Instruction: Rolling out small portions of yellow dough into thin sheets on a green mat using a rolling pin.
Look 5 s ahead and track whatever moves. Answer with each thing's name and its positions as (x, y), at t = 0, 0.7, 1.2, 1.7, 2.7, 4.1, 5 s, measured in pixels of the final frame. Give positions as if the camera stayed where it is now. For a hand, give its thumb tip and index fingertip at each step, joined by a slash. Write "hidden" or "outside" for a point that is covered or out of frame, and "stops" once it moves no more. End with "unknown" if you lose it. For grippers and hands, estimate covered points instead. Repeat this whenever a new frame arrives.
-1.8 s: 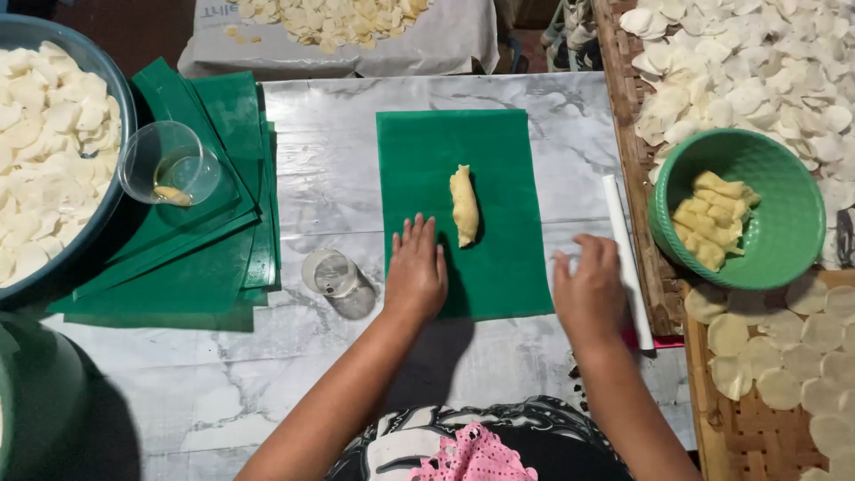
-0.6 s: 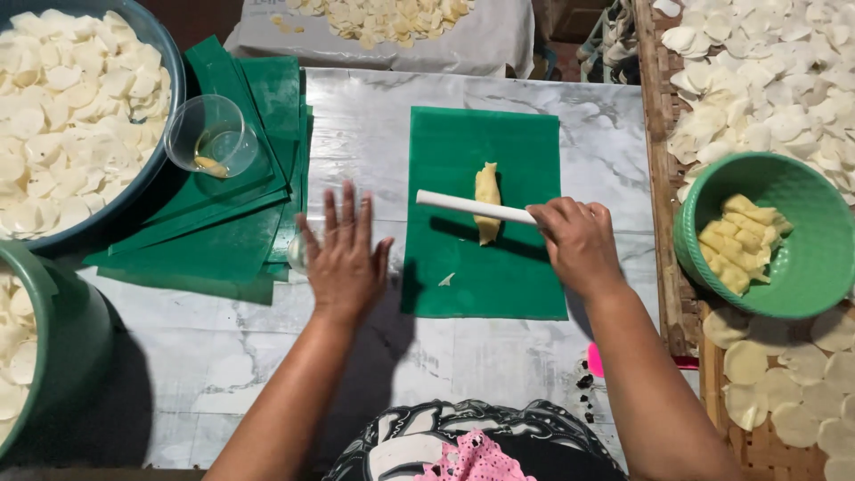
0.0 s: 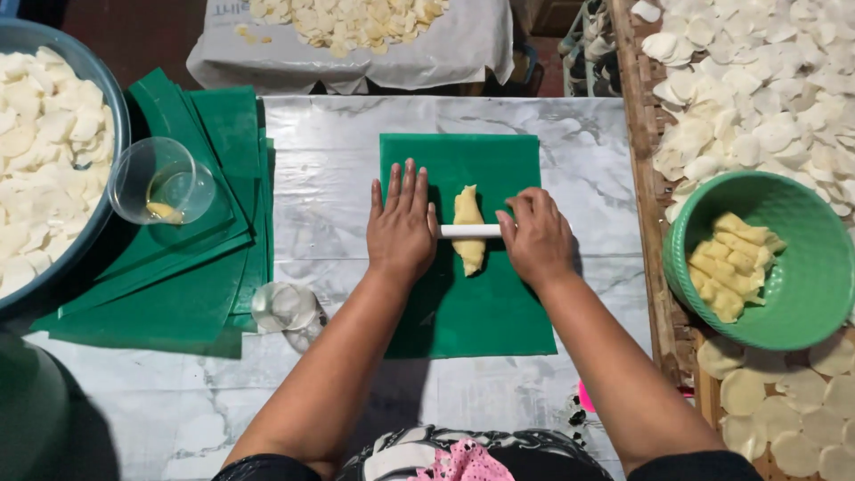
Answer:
left hand: (433, 209)/(423, 171) (436, 202)/(425, 162) (428, 214)/(414, 177) (419, 187)/(400, 153) (432, 190)/(420, 155) (432, 178)/(409, 143) (422, 157)/(400, 121)
right hand: (498, 216)/(510, 205) (513, 227)/(524, 225) (497, 234)/(523, 200) (489, 200)/(509, 218) (493, 227)/(510, 210) (507, 195)/(528, 154) (502, 153)/(533, 119)

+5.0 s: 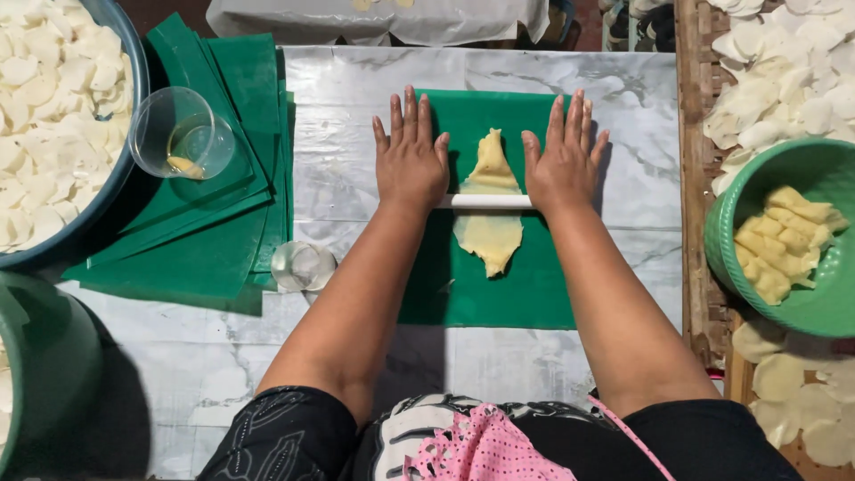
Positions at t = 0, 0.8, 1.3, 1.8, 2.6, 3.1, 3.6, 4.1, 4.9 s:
white rolling pin: (490, 202) (486, 231) (561, 180) (503, 237) (489, 244) (490, 253) (478, 210) stops
left hand: (444, 135)/(422, 97) (450, 195)/(434, 160) (515, 261)/(512, 246) (461, 213)/(450, 174) (447, 232)/(434, 191) (451, 254)/(441, 213) (427, 209)/(442, 192) (439, 190)/(434, 167) (432, 208)/(423, 169)
right hand: (527, 132)/(562, 97) (517, 207)/(539, 192) (631, 205)/(600, 228) (548, 215)/(561, 231) (530, 232)/(549, 196) (523, 253)/(536, 216) (523, 226)/(516, 197) (516, 228)/(520, 205) (506, 231)/(535, 193)

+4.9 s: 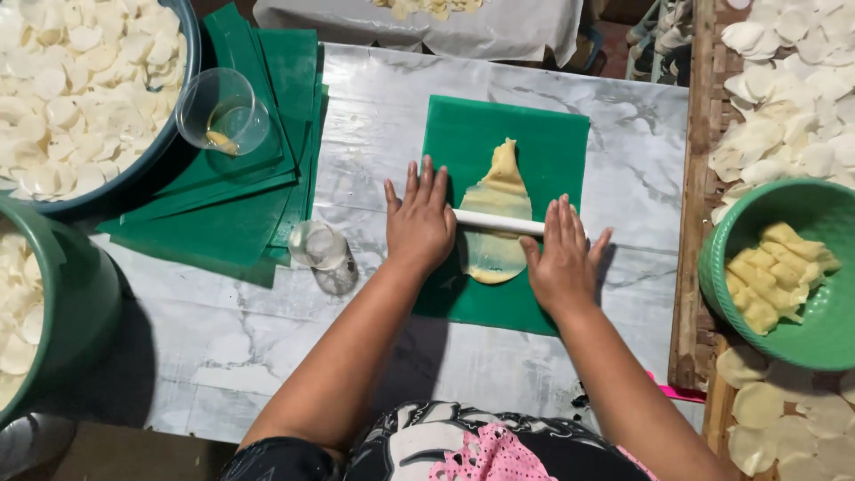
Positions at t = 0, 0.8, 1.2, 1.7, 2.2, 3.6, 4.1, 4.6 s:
white rolling pin: (497, 222) (498, 218) (499, 238) (489, 272) (506, 236) (493, 243) (496, 262) (492, 262)
large portion of yellow dough: (497, 208) (497, 208) (497, 208) (497, 208) (486, 223) (504, 214) stops
left hand: (449, 209)/(445, 170) (465, 165)/(446, 125) (458, 208)/(448, 168) (449, 270)/(441, 231) (467, 281)/(465, 276) (448, 196)/(432, 162) (453, 227)/(443, 190) (448, 225)/(437, 188)
right hand: (521, 239)/(553, 205) (530, 181)/(561, 146) (533, 224)/(559, 192) (518, 290)/(539, 257) (536, 281)/(548, 263) (530, 215)/(542, 186) (531, 250)/(552, 266) (540, 245)/(549, 205)

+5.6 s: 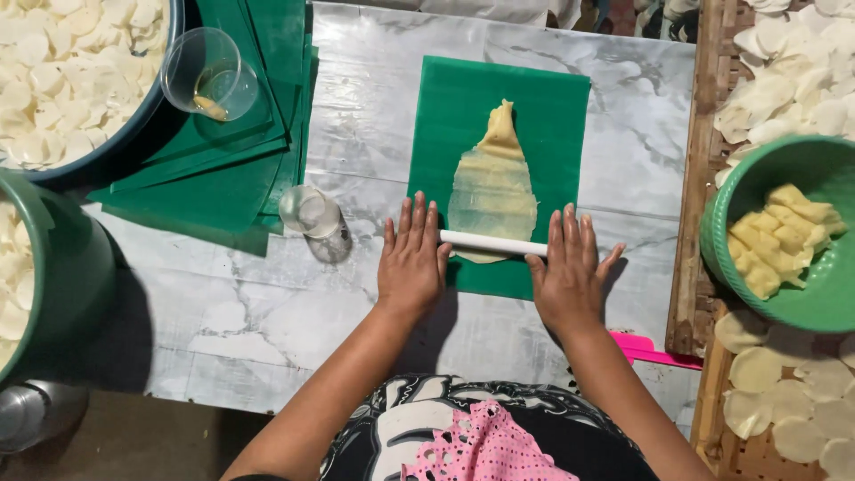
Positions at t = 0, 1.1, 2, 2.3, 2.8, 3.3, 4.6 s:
white rolling pin: (492, 243) (505, 128) (501, 169) (514, 108) (511, 118) (513, 115) (495, 150)
left hand: (451, 245)/(434, 205) (465, 70)/(451, 26) (460, 111)/(448, 74) (467, 67)/(460, 15) (469, 68)/(457, 21) (479, 58)/(462, 20) (456, 159)/(444, 113)
right hand: (528, 252)/(554, 214) (537, 74)/(566, 34) (525, 193)/(530, 168) (543, 126)/(557, 108) (552, 97)/(565, 121) (544, 78)/(575, 46) (522, 177)/(558, 135)

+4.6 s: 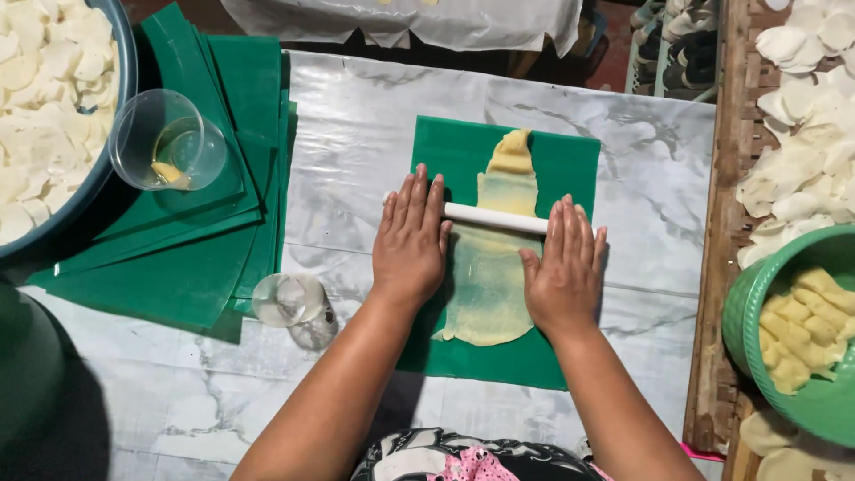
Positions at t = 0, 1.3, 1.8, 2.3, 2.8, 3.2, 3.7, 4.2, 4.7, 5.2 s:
white rolling pin: (492, 218) (507, 173) (515, 180) (510, 158) (507, 160) (505, 167) (501, 150) (514, 144) (494, 106) (516, 274)
small scrap of yellow dough: hidden hidden hidden hidden hidden hidden (517, 133) (588, 185) (542, 286) (544, 305)
left hand: (452, 225)/(439, 178) (468, 118)/(451, 74) (472, 150)/(457, 109) (465, 164)/(458, 121) (470, 144)/(452, 109) (463, 172)/(450, 127) (474, 135)/(459, 90) (474, 144)/(480, 117) (434, 126)/(444, 109) (483, 275)/(488, 258)
right hand: (520, 248)/(557, 205) (544, 115)/(572, 76) (539, 201)/(558, 170) (545, 192)/(558, 151) (543, 162)/(570, 127) (538, 190)/(570, 147) (512, 139)/(525, 130) (603, 172)/(606, 162) (553, 274)/(574, 240) (563, 292)/(563, 258)

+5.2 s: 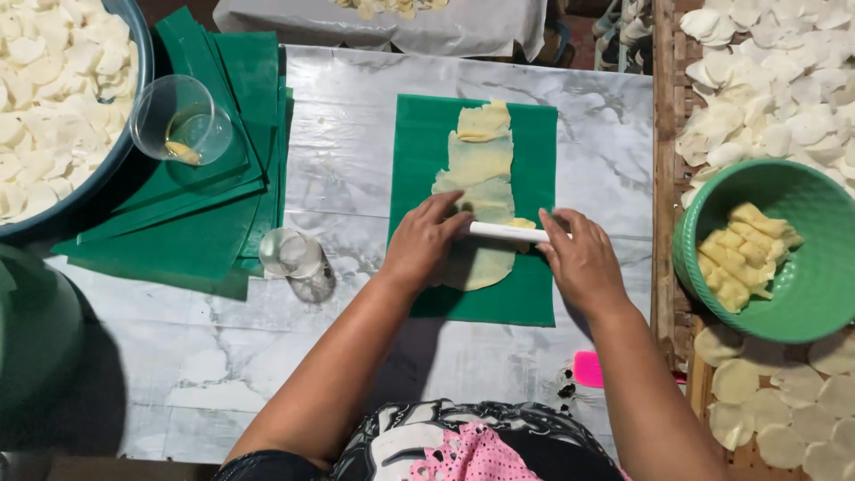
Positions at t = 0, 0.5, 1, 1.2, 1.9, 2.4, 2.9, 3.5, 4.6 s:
white rolling pin: (497, 231) (490, 248) (502, 231) (500, 229) (496, 237) (469, 214) (483, 170) (478, 145) (475, 114)
left hand: (466, 232)/(470, 217) (452, 242)/(456, 223) (472, 189)/(469, 158) (470, 181)/(467, 143) (467, 226)/(457, 186) (440, 213)/(425, 177) (442, 110)/(418, 73) (448, 106)/(427, 80) (433, 114)/(429, 102)
right hand: (542, 247)/(540, 215) (535, 267)/(532, 239) (525, 224)/(544, 193) (520, 220)/(546, 235) (523, 240)/(548, 204) (486, 226)/(511, 182) (518, 110)/(527, 98) (499, 112)/(519, 81) (511, 131)/(518, 112)

